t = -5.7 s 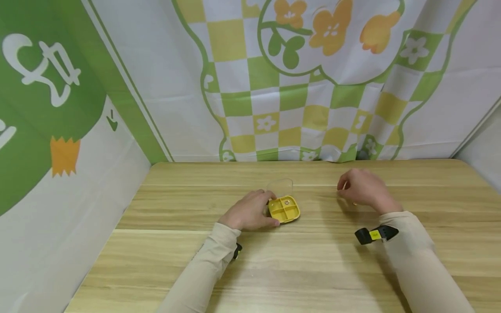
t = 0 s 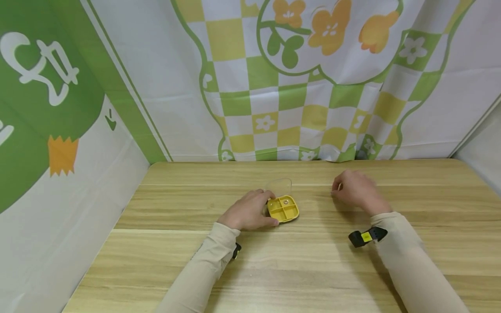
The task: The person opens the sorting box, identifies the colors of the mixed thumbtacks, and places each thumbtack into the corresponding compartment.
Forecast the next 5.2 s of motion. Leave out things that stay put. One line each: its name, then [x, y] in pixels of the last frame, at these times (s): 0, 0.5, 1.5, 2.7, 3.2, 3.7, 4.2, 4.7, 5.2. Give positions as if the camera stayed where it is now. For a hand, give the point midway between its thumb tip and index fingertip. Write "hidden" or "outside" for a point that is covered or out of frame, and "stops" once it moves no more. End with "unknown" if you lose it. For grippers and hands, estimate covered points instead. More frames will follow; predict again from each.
pale pink thumbtack: hidden hidden [316, 198] [309, 198] [303, 198] [297, 199] [290, 201] [286, 201] [285, 200]
right hand: [324, 192] [317, 194] [309, 197] [301, 198] [295, 197] [290, 198] [282, 200] [278, 200] [278, 200]

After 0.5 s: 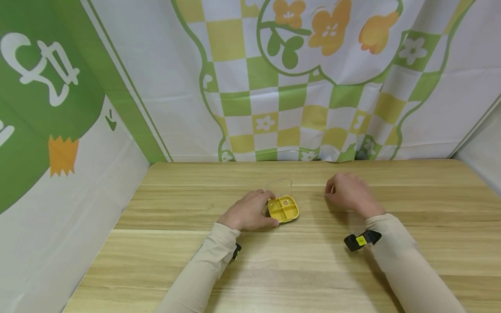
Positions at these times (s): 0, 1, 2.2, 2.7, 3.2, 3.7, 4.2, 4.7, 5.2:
pale pink thumbtack: hidden [316, 199] [309, 199] [303, 198] [297, 199] [291, 201] [286, 202] stops
right hand: [318, 195] [309, 197] [301, 198] [295, 197] [290, 198] [282, 200] [278, 200] stops

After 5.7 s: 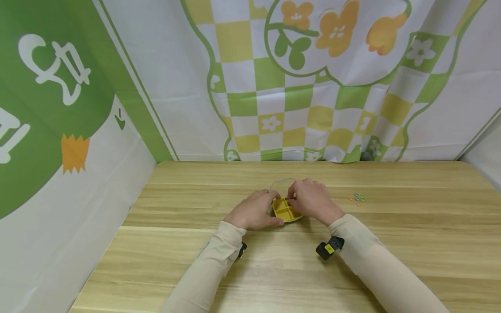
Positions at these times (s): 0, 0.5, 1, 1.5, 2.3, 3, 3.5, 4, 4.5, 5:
right hand: [280, 199] [280, 199] [281, 199] [280, 199] [285, 197] [296, 197] [307, 197] [315, 195] [322, 194] [330, 191]

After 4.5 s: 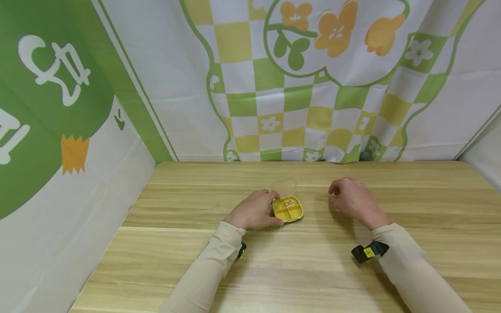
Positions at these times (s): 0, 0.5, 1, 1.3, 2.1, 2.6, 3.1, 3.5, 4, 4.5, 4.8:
right hand: [322, 194] [329, 191] [335, 190] [338, 192] [341, 196] stops

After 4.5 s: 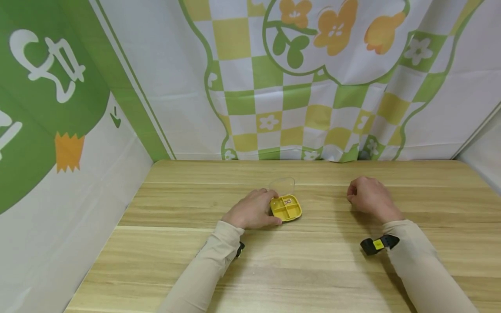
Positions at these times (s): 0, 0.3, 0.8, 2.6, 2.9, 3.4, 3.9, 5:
orange-yellow thumbtack: hidden hidden hidden hidden hidden [315, 203] [307, 205] [292, 209]

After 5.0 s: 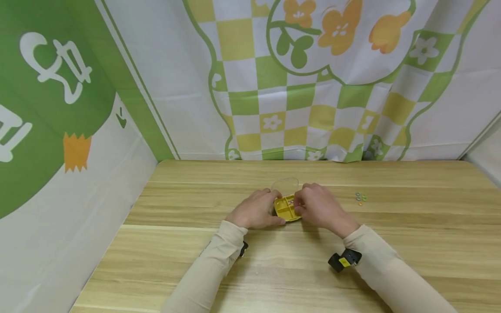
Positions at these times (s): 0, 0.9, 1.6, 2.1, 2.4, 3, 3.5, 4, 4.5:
right hand: [289, 207] [286, 210] [285, 210] [286, 209] [289, 208] [299, 202] [303, 201] [311, 200] [317, 201]

